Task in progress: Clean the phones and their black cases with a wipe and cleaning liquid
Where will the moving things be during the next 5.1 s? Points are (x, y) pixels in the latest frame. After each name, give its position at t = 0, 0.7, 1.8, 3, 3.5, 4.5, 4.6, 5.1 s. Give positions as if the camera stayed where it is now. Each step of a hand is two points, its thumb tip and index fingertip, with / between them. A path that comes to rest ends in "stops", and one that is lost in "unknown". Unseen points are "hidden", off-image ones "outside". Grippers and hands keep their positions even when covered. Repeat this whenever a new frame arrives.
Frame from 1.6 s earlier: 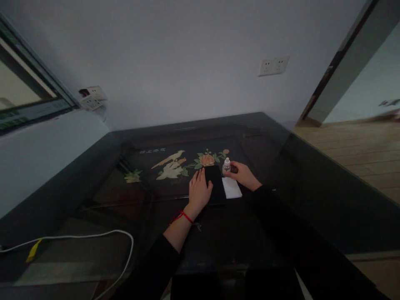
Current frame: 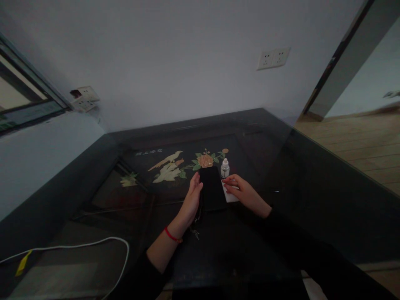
black smartphone: (212, 188) (213, 188) (213, 188) (212, 188) (208, 184) (215, 199) stops
black phone case: hidden hidden hidden hidden (208, 186) (214, 200) stops
left hand: (200, 182)/(198, 172) (206, 192)/(203, 175) (209, 197)/(205, 181) (202, 189)/(200, 176) (200, 180)/(198, 173) (212, 192)/(211, 176) (212, 193)/(212, 177) (211, 192)/(211, 180)
right hand: (225, 186)/(225, 183) (226, 189)/(223, 187) (227, 190)/(220, 184) (225, 194)/(219, 182) (223, 192)/(218, 180) (231, 199)/(217, 185) (232, 202)/(217, 187) (233, 204)/(219, 190)

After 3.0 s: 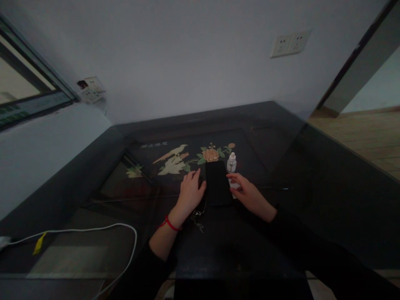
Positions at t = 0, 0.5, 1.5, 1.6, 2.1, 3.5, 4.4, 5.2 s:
black smartphone: (217, 182) (213, 178) (221, 193) (221, 194) (221, 196) (216, 220) (219, 190) (217, 198)
black phone case: hidden (213, 180) (220, 195) (219, 196) (219, 198) (215, 220) (218, 192) (217, 198)
left hand: (208, 184)/(206, 170) (206, 174)/(203, 167) (218, 186)/(218, 171) (218, 187)/(218, 172) (217, 187)/(217, 174) (227, 214)/(229, 203) (199, 169)/(200, 177) (198, 168)/(198, 176)
right hand: (231, 189)/(225, 177) (229, 187)/(225, 175) (238, 195)/(224, 180) (239, 197)/(223, 182) (240, 200)/(225, 185) (240, 218)/(225, 207) (243, 193)/(231, 182) (246, 203)/(227, 190)

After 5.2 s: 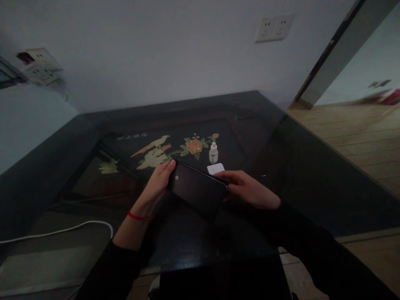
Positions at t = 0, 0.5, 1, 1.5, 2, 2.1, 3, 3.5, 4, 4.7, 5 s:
black smartphone: (197, 189) (198, 170) (200, 166) (204, 200) (215, 185) (204, 189) (199, 187) stops
black phone case: (197, 189) (197, 172) (198, 157) (194, 184) (175, 182) (168, 182) (167, 185) (167, 180) stops
left hand: (177, 160)/(179, 169) (172, 159)/(180, 162) (172, 162)/(178, 154) (199, 182)/(207, 172) (176, 171)/(176, 156) (170, 169)/(168, 155) (169, 174)/(165, 163) (168, 174)/(165, 163) (169, 173)/(167, 164) (207, 155)/(207, 149) unknown
right hand: (225, 192)/(207, 181) (226, 166)/(220, 157) (222, 171)/(223, 147) (224, 170)/(217, 159) (237, 153)/(228, 145) (221, 153)/(212, 149) unknown

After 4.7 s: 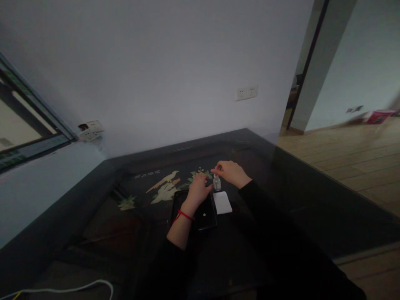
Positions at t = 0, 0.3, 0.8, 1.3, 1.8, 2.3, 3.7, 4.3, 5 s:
white bottle cap: (216, 175) (216, 175) (215, 174) (214, 170) (214, 172) (223, 168) (213, 173) stops
right hand: (213, 170)/(218, 169) (209, 175)/(215, 174) (213, 176)/(213, 173) (213, 171)/(211, 169) (213, 174)/(214, 174) (221, 168)/(222, 167) (214, 174)/(213, 174) (225, 198)/(231, 199) (221, 200)/(220, 187)

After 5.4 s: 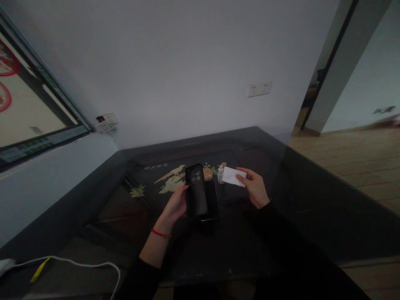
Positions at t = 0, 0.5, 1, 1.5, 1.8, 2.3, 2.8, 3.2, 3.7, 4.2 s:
black phone case: (196, 190) (215, 218) (217, 215) (218, 214) (218, 217) (217, 219) (218, 219) stops
white wipe: (234, 177) (217, 195) (221, 188) (223, 184) (221, 187) (218, 192) (221, 188) (222, 189) (222, 187) (219, 191)
left hand: (188, 187)/(193, 182) (211, 199)/(216, 195) (211, 200)/(223, 199) (211, 201)/(229, 209) (211, 201)/(229, 210) (211, 201)/(229, 211) (211, 202)/(229, 211) (212, 201)/(229, 209) (211, 200)/(229, 209) (210, 200)/(226, 206)
right hand: (236, 175)/(237, 169) (223, 195)/(218, 196) (232, 193)/(219, 186) (234, 193)/(222, 185) (228, 197)/(215, 191) (227, 200)/(214, 194) (230, 194)/(217, 190) (231, 196)/(217, 192) (230, 197)/(218, 187) (227, 199)/(215, 189)

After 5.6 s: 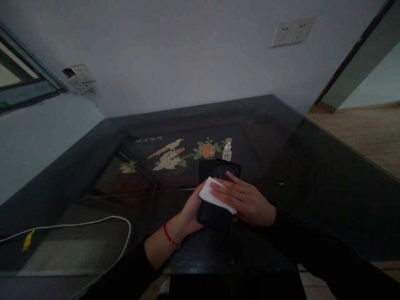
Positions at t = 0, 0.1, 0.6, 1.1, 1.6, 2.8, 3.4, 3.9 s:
black phone case: (219, 195) (219, 197) (218, 190) (215, 185) (209, 182) (213, 188) (213, 187) (203, 178)
white wipe: (216, 195) (217, 188) (213, 203) (212, 217) (213, 214) (226, 183) (226, 182) (222, 200)
left hand: (209, 181)/(222, 190) (209, 181)/(224, 188) (208, 180)/(223, 184) (204, 177)/(222, 179) (200, 174)/(221, 175) (210, 180)/(206, 164) (210, 180)/(203, 162) (205, 189)/(184, 157)
right hand: (225, 206)/(210, 196) (226, 201)/(212, 191) (224, 211)/(208, 201) (224, 223)/(207, 210) (225, 222)/(209, 208) (232, 191)/(220, 183) (233, 192)/(222, 184) (228, 208)/(216, 202)

